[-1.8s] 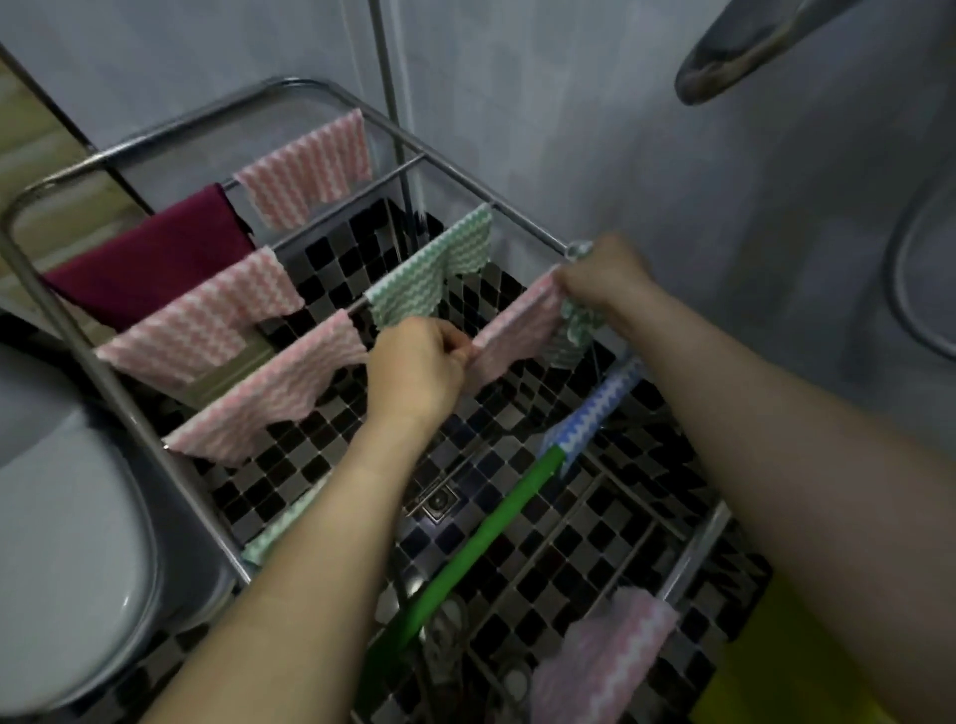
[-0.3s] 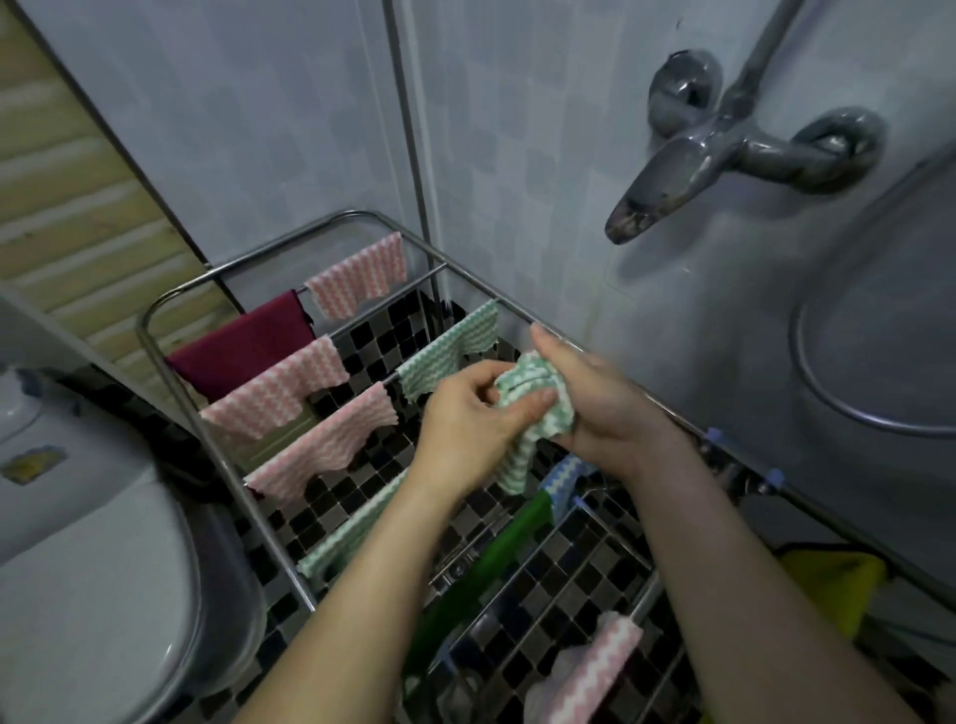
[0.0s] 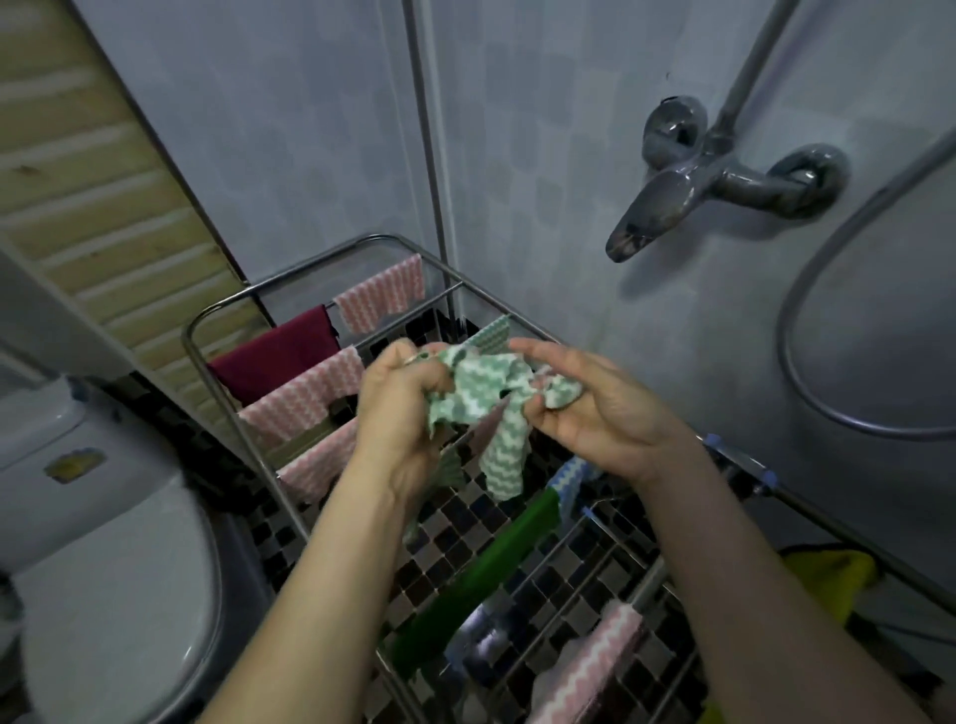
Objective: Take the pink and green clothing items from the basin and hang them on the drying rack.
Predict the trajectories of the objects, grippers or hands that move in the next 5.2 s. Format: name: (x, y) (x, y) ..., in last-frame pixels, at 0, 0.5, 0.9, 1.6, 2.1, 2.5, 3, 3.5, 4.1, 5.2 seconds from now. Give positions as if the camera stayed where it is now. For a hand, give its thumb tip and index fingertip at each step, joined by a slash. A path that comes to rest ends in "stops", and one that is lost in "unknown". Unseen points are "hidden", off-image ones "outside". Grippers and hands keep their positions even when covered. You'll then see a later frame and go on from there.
green zigzag cloth: (505, 425) (494, 465) (382, 401) (358, 308) (404, 316) (398, 299) (427, 308) (413, 322) (400, 339) (407, 328)
green zigzag cloth: (456, 385) (415, 503) (275, 466) (262, 320) (335, 351) (334, 336) hidden hidden hidden (316, 379)
left hand: (461, 389)/(433, 372) (496, 426)/(478, 433) (371, 406)/(364, 381) (307, 276)/(294, 268) (364, 308)/(368, 312) (348, 298)/(341, 294) (382, 317)/(377, 324) (374, 324)/(368, 330) (367, 324)/(369, 327) (279, 338)/(330, 367)
right hand: (537, 352)/(506, 348) (480, 339)/(462, 330) (409, 287)/(384, 289) (403, 283)/(405, 284) (442, 271)/(436, 267) (419, 259)/(437, 240) (453, 281)/(456, 295) (440, 287)/(437, 286) (413, 304)/(423, 307) (379, 308)/(370, 329)

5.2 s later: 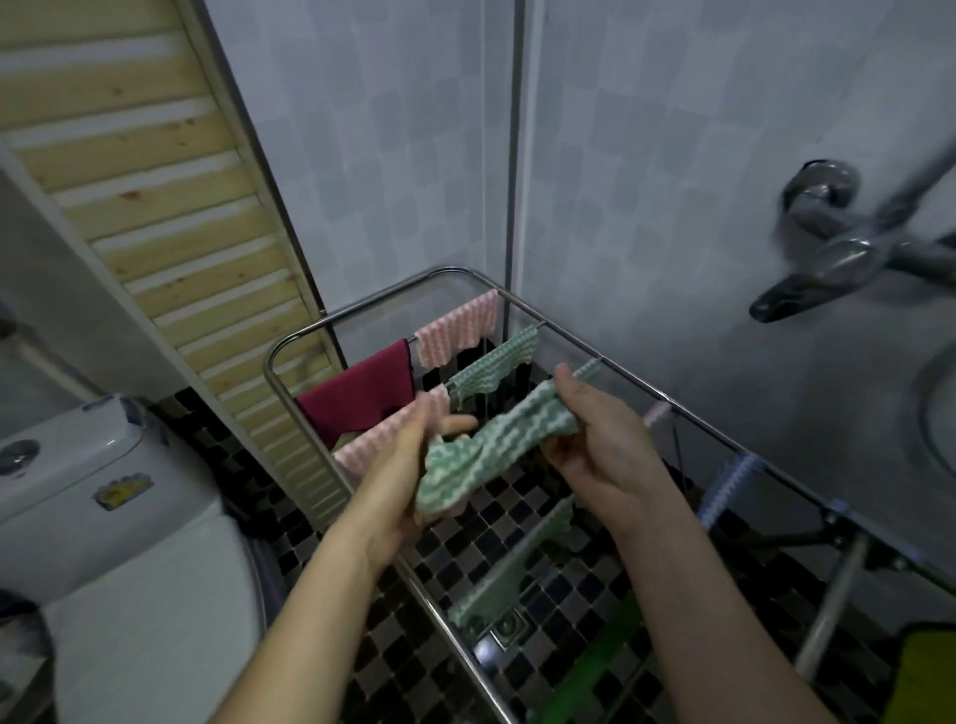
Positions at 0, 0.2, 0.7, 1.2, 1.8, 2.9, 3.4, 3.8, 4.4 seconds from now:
green zigzag cloth: (493, 445) (518, 497) outside outside (911, 672) (795, 597) (790, 606) (789, 587) (789, 587)
left hand: (437, 394)/(479, 424) (493, 518)/(497, 536) (613, 710)/(610, 716) outside outside (821, 658)/(806, 621) (820, 685)/(826, 625) outside outside
right hand: (547, 368)/(544, 391) (543, 407)/(542, 441) (601, 699)/(593, 681) outside outside (859, 567)/(877, 567) (836, 610)/(830, 571) outside outside

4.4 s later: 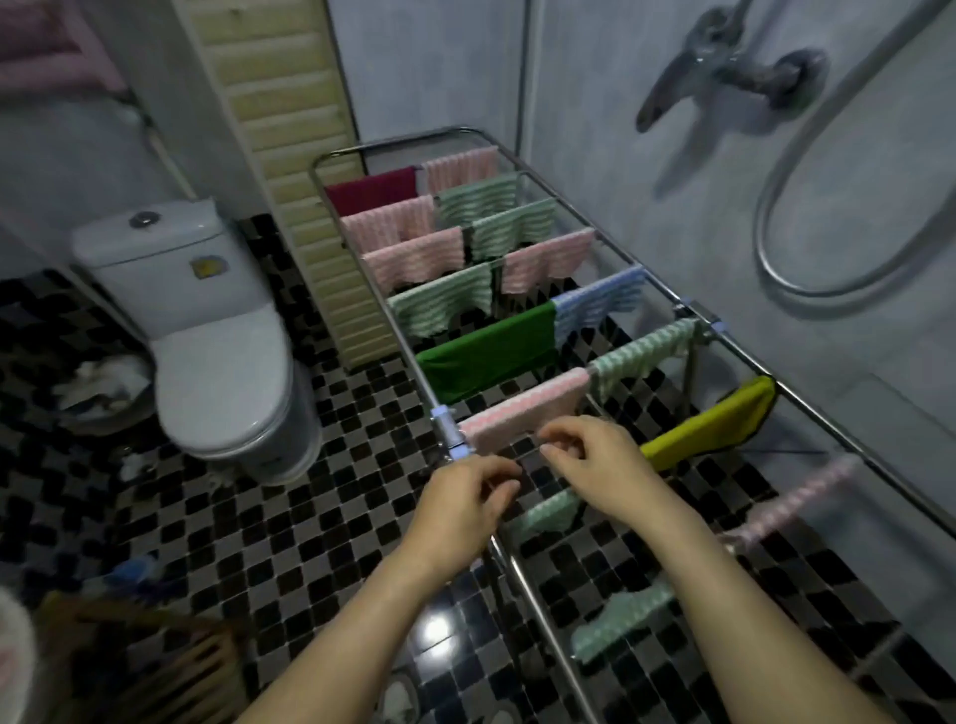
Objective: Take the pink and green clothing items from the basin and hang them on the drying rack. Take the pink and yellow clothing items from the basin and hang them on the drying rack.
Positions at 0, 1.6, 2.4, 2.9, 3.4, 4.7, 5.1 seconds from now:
left hand: (521, 480)/(529, 468) outside outside outside outside outside outside
right hand: (543, 445)/(539, 432) outside outside outside outside (920, 651)/(877, 647) (768, 663)/(769, 675)

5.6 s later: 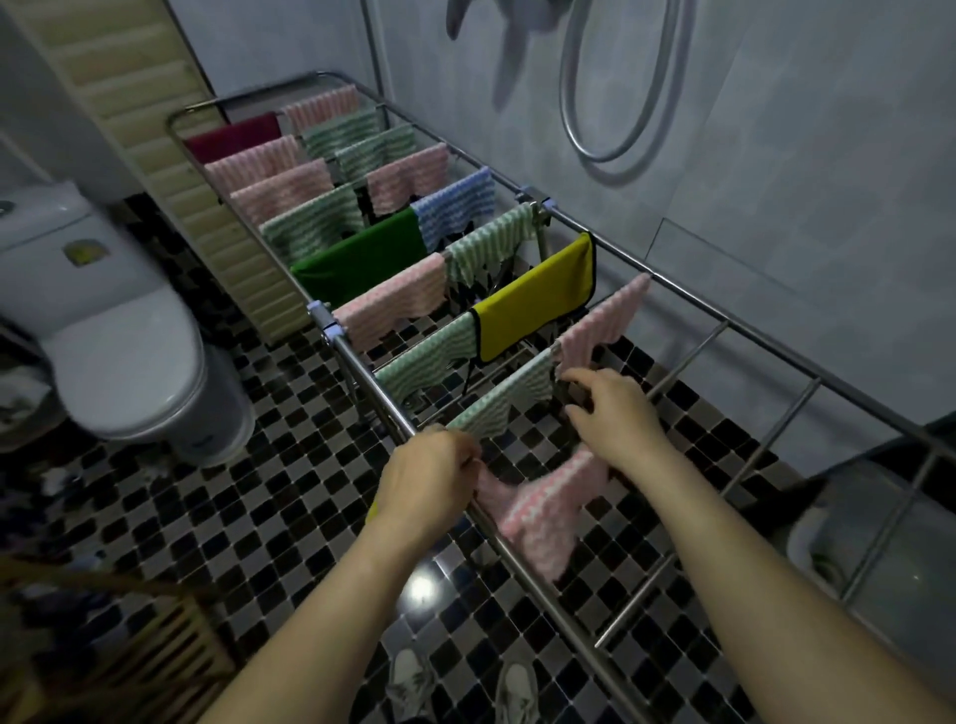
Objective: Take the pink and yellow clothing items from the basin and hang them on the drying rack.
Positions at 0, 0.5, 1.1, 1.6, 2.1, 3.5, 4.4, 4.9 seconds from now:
yellow cloth with black trim: (372, 512) (378, 512) (388, 513) (343, 384) (554, 325) (677, 369) (700, 362) (677, 340)
left hand: (476, 458)/(482, 452) (523, 512)/(517, 506) (431, 370)/(441, 385) (392, 313)/(399, 296) (602, 267)/(549, 253) (595, 351)/(604, 341) (637, 393)/(634, 392) (622, 392)/(626, 393)
right hand: (563, 403)/(563, 370) (575, 459)/(567, 453) (455, 443)/(435, 431) (416, 312)/(415, 306) (667, 221)/(645, 204) (674, 442)/(663, 434) (691, 347)/(701, 345) (686, 299)/(708, 294)

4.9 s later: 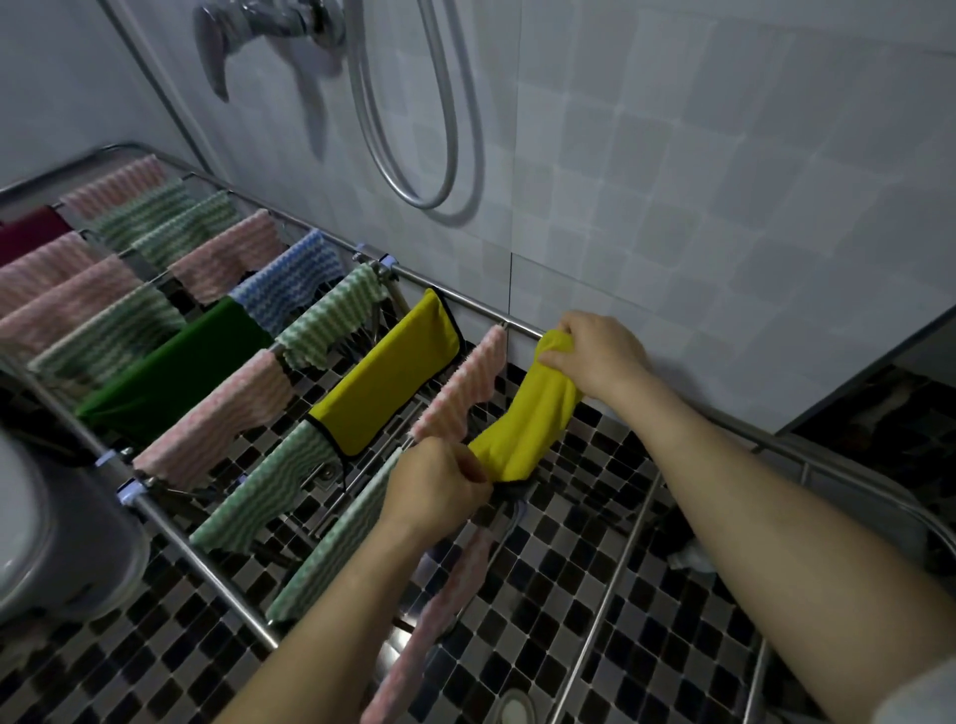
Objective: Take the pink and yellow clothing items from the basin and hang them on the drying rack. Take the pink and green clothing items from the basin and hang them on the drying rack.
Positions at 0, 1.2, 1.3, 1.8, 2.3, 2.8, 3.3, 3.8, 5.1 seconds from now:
pink zigzag cloth: (438, 615) (438, 615) (438, 615) (438, 615) (438, 615) (424, 638) outside stops
yellow cloth with black trim: (529, 413) (541, 429) (539, 426) (539, 436) (524, 470) (524, 454) stops
left hand: (487, 484)/(491, 483) (509, 486)/(506, 482) (513, 491)/(510, 483) (496, 492)/(501, 489) (490, 529)/(475, 522) (410, 662)/(431, 621) (355, 650)/(379, 614) outside outside
right hand: (538, 352)/(560, 340) (594, 373)/(605, 373) (592, 367)/(598, 359) (589, 365)/(592, 362) (537, 397)/(543, 394) (478, 563)/(465, 550) (414, 541)/(401, 525) outside outside

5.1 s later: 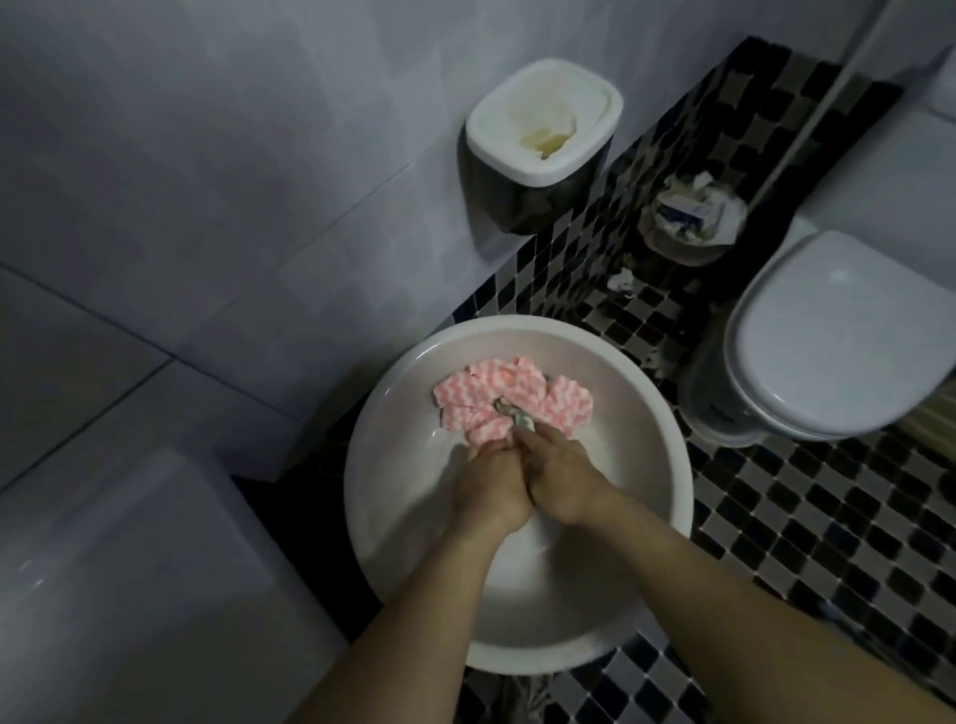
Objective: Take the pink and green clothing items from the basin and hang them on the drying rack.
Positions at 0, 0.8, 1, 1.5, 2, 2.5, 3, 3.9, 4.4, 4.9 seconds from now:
pink zigzag cloth: (488, 428) (508, 632) outside hidden hidden hidden hidden hidden hidden hidden
green zigzag cloth: (517, 418) (584, 453) (679, 592) hidden hidden hidden hidden hidden hidden hidden
left hand: (529, 469)/(526, 449) (622, 483)/(604, 474) (618, 513)/(622, 519) (889, 555)/(847, 634) unknown
right hand: (520, 470)/(510, 432) (567, 393)/(567, 421) (630, 415)/(610, 447) outside unknown

